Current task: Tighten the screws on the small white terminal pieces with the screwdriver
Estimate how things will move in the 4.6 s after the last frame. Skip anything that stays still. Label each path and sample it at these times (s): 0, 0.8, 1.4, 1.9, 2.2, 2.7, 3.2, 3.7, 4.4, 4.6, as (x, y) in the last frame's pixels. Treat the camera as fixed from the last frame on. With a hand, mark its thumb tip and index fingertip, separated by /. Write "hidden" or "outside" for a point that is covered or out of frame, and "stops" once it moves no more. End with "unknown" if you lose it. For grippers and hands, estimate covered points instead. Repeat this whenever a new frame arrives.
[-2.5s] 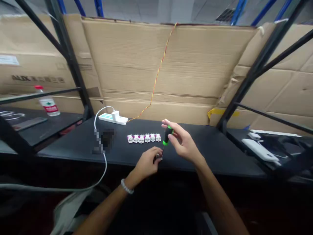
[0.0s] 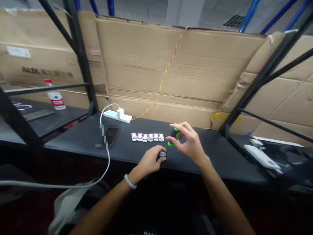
green and black screwdriver: (173, 139) (172, 138) (174, 140) (183, 140) (211, 144) (224, 142) (226, 143) (226, 143) (196, 151) (182, 151)
small white terminal piece: (162, 155) (163, 155) (162, 155) (166, 154) (170, 140) hidden hidden hidden (170, 137) (170, 137)
left hand: (163, 159)/(167, 154) (162, 159)/(167, 154) (162, 159)/(167, 154) (166, 156)/(171, 152) (168, 142)/(172, 139) (174, 141)/(179, 141) (176, 141)/(178, 143) (179, 145)/(179, 147) (178, 148)/(180, 151) (170, 150)/(172, 154)
right hand: (169, 138)/(169, 126) (172, 138)/(169, 124) (174, 137)/(173, 128) (186, 140)/(185, 130) (215, 143)/(220, 133) (229, 144)/(236, 133) (232, 143)/(239, 133) (230, 142)/(236, 133) (186, 149)/(187, 150) (173, 150)/(173, 153)

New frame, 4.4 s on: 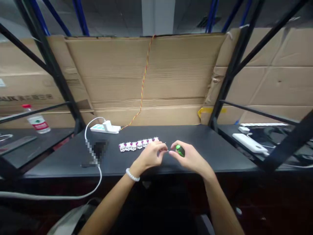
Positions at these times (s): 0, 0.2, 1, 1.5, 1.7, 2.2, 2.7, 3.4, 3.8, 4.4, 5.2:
green and black screwdriver: (180, 151) (167, 154) (166, 157) (170, 154) (170, 155) (166, 159) (166, 158) (165, 159) (164, 158) (174, 153) (174, 153)
small white terminal piece: (139, 145) (139, 145) (139, 145) (141, 146) (143, 152) (153, 163) stops
left hand: (164, 151)/(167, 154) (156, 156)/(159, 159) (146, 149)/(148, 151) (138, 147)/(141, 146) (141, 151)/(143, 152) (153, 162)/(156, 161) (152, 162)/(157, 163) (151, 162)/(155, 163) (152, 163)/(156, 163) stops
right hand: (171, 151)/(172, 152) (159, 155)/(160, 158) (155, 156)/(156, 161) (159, 153)/(160, 158) (159, 153)/(161, 158) (158, 160)/(158, 164) (156, 160)/(157, 165) (155, 163)/(155, 167) (155, 165)/(156, 169) (164, 155)/(164, 159) (163, 155)/(165, 160)

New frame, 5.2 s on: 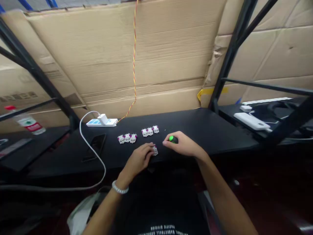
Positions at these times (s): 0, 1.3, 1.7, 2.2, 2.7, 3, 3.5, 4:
green and black screwdriver: (174, 140) (171, 133) (167, 131) (162, 134) (150, 132) stops
right hand: (163, 142)/(165, 147) (169, 129)/(169, 119) (166, 127)/(168, 119) (156, 133)/(160, 119) (146, 130)/(143, 120) (148, 129)/(140, 118) (147, 130)/(142, 121) (145, 133)/(142, 121)

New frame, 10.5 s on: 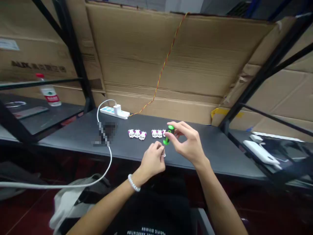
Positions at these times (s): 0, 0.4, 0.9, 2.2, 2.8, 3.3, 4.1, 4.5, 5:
green and black screwdriver: (168, 136) (168, 136) (168, 136) (235, 139) (231, 140) (231, 138) (229, 139) (227, 139) (216, 140)
small white terminal piece: (164, 154) (165, 155) (164, 155) (159, 149) (159, 149) (159, 149) (160, 149) stops
left hand: (161, 156)/(165, 155) (161, 155)/(165, 155) (160, 156)/(165, 156) (175, 136)/(172, 133) (170, 133)/(171, 135) (156, 146)/(157, 151) (160, 148)/(160, 152) (160, 150)/(161, 153) (160, 152)/(162, 154)
right hand: (168, 134)/(166, 126) (171, 135)/(168, 123) (164, 134)/(165, 127) (242, 134)/(253, 128) (236, 135)/(248, 128) (235, 135)/(246, 128) (231, 136)/(243, 128) (229, 137)/(241, 127) (217, 137)/(226, 128)

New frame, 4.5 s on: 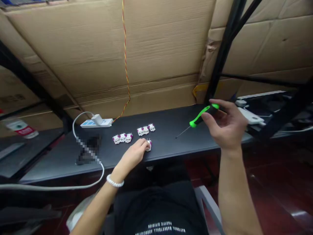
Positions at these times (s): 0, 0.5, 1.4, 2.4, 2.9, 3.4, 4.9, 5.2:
green and black screwdriver: (199, 117) (188, 122) (167, 130) (159, 132) (149, 129) (143, 129) stops
right hand: (200, 115)/(208, 101) (188, 119)/(193, 106) (166, 129)/(167, 117) (159, 131)/(159, 119) (148, 128)/(144, 118) (142, 127)/(135, 117) (141, 130)/(133, 117) (142, 130)/(135, 118)

